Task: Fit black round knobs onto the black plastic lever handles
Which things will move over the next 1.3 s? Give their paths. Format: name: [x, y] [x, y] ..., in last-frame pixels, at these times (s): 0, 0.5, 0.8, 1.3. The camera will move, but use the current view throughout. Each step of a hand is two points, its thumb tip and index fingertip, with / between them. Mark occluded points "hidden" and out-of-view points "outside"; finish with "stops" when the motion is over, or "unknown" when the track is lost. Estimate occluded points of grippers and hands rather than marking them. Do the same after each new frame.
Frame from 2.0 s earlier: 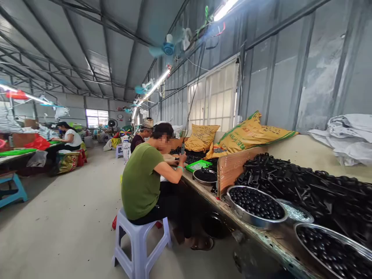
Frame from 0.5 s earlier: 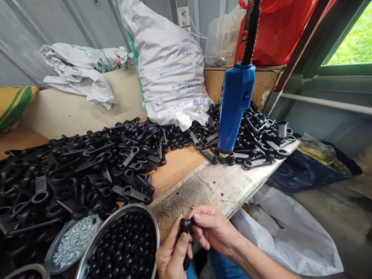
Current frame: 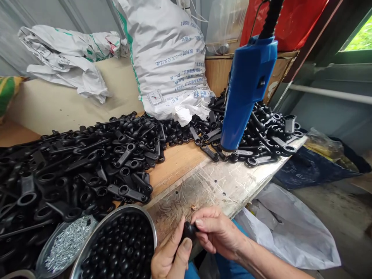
black plastic lever handle: [186, 242] [186, 240] [195, 223] hidden
black round knob: [196, 228] [195, 221] hidden hidden
left hand: [188, 240]/[182, 220] [183, 232]/[182, 216] [195, 225]/[194, 210] [201, 219]/[207, 213]
right hand: [197, 221]/[196, 230] [196, 207]/[186, 215] [208, 197]/[202, 196] [195, 197]/[194, 204]

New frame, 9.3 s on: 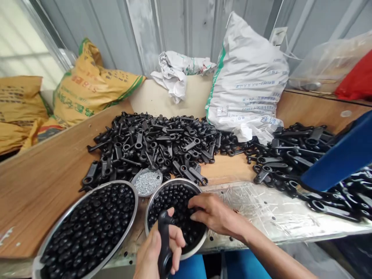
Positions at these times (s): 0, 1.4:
black plastic lever handle: [164, 244] [202, 231]
left hand: [163, 222]/[176, 211] [202, 228]/[199, 208]
right hand: [195, 218]/[190, 214] [216, 218]/[207, 219]

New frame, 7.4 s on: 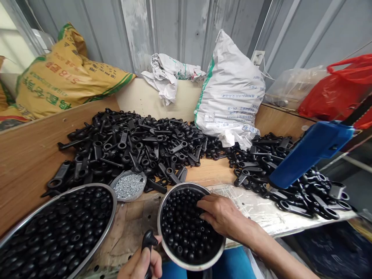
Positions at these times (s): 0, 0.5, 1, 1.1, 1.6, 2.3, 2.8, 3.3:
black plastic lever handle: hidden hidden [173, 252] [177, 249] [190, 248] [186, 238] [185, 240] [191, 235]
black round knob: hidden hidden [206, 214] [209, 219] [209, 229] [201, 223] [198, 224] [204, 223]
right hand: [204, 214]/[202, 214] [205, 220]/[199, 216] [207, 215]/[199, 210] [211, 217]/[202, 218] [213, 235]/[199, 227] [204, 215]/[197, 222] [202, 214]/[196, 221] [205, 215]/[203, 227]

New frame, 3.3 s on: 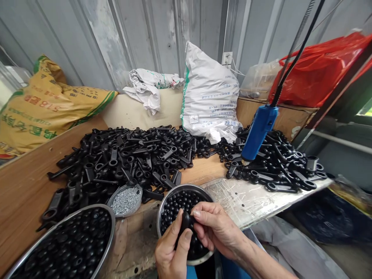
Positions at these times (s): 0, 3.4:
left hand: [188, 230]/[181, 214] [224, 146]/[222, 150]
right hand: [193, 210]/[195, 222] [223, 190]/[218, 183]

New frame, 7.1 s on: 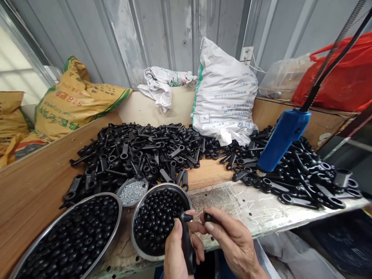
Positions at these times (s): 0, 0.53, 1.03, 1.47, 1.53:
black plastic lever handle: [188, 243] [190, 238] [195, 241] [205, 235] [206, 235]
black round knob: [208, 219] [201, 222] [206, 225] [215, 222] [219, 224]
left hand: [181, 217]/[194, 214] [188, 228]/[187, 214] [197, 234]/[191, 218] [204, 235]/[203, 214] [205, 230]/[203, 212]
right hand: [208, 226]/[203, 215] [203, 228]/[198, 218] [208, 225]/[201, 222] [217, 221]/[218, 239] [220, 219]/[219, 236]

